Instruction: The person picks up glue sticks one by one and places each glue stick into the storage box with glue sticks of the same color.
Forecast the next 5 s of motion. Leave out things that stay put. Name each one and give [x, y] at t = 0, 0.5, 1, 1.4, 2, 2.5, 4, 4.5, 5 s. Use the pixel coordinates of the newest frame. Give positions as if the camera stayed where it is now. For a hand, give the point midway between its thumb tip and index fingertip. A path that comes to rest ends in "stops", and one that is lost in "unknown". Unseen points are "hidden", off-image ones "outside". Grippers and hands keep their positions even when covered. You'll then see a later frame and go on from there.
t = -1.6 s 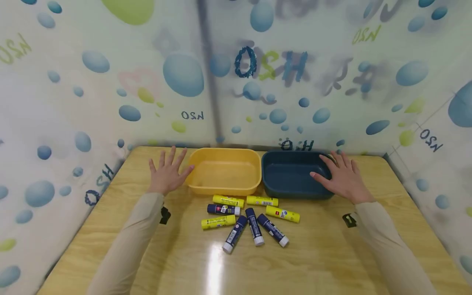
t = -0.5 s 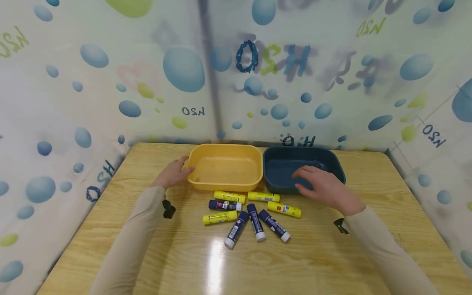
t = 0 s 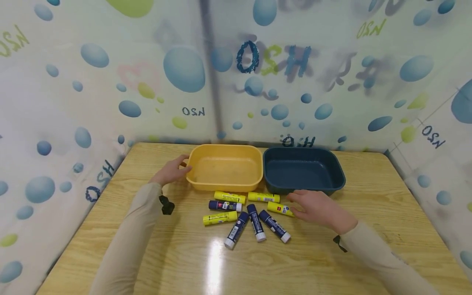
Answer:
yellow glue stick: [282, 209] [283, 209] [282, 209] [282, 209] [281, 211] [279, 206] [258, 177] [268, 166] [279, 166]
right hand: [286, 208] [283, 213] [282, 212] [280, 212] [279, 214] [277, 211] [255, 182] [266, 172] [274, 168]

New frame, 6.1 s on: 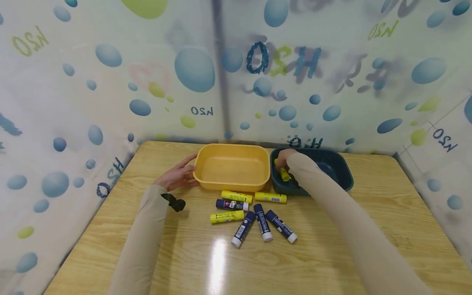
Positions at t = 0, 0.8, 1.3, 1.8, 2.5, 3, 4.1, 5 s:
right hand: [276, 170] [276, 163] [280, 168] [282, 175] [270, 192] [264, 202] stops

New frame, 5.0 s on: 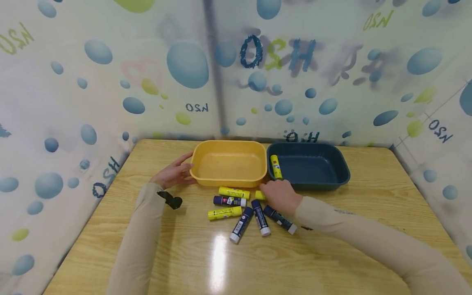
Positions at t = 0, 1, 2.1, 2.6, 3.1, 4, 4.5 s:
yellow glue stick: [264, 196] [279, 183] [293, 162] [295, 161] [294, 159] [284, 168] [283, 167]
right hand: [261, 197] [276, 185] [289, 164] [287, 159] [290, 160] [279, 163] [279, 157]

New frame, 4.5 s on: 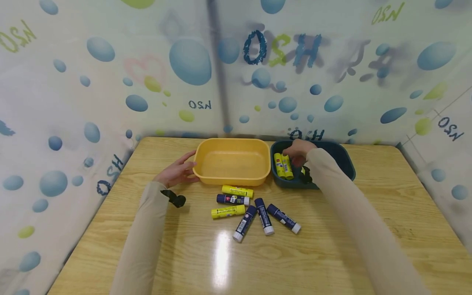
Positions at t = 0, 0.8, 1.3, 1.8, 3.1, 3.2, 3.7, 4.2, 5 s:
yellow glue stick: [228, 211] [228, 211] [228, 211] [228, 211] [222, 212] [222, 212] [221, 213] [225, 211] [248, 210]
right hand: [282, 155] [264, 163] [243, 182] [230, 201] [220, 211] [219, 210] [220, 211] [222, 209] [247, 206]

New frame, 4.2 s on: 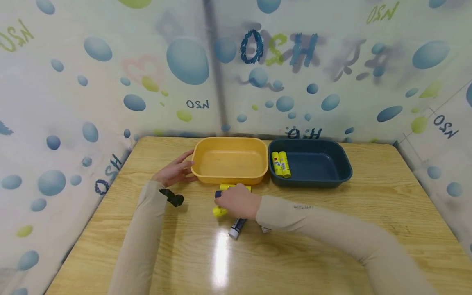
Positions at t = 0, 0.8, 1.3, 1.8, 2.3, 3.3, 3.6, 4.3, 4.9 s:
yellow glue stick: [223, 210] [246, 208] [265, 194] [281, 177] [297, 165] [296, 169] [294, 169] [293, 169] [291, 167]
right hand: [220, 207] [245, 204] [263, 191] [278, 174] [295, 162] [292, 170] [290, 170] [288, 168] [290, 162]

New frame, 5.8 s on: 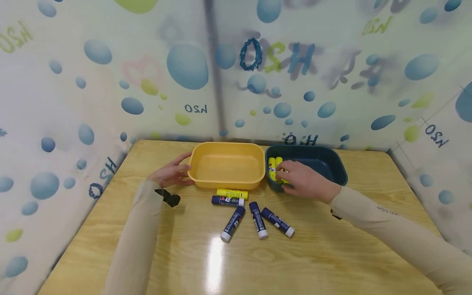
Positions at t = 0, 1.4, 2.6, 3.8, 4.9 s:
yellow glue stick: [232, 193] [230, 194] [226, 195] [234, 195] [290, 169]
right hand: [277, 185] [235, 195] [227, 199] [234, 196] [291, 174]

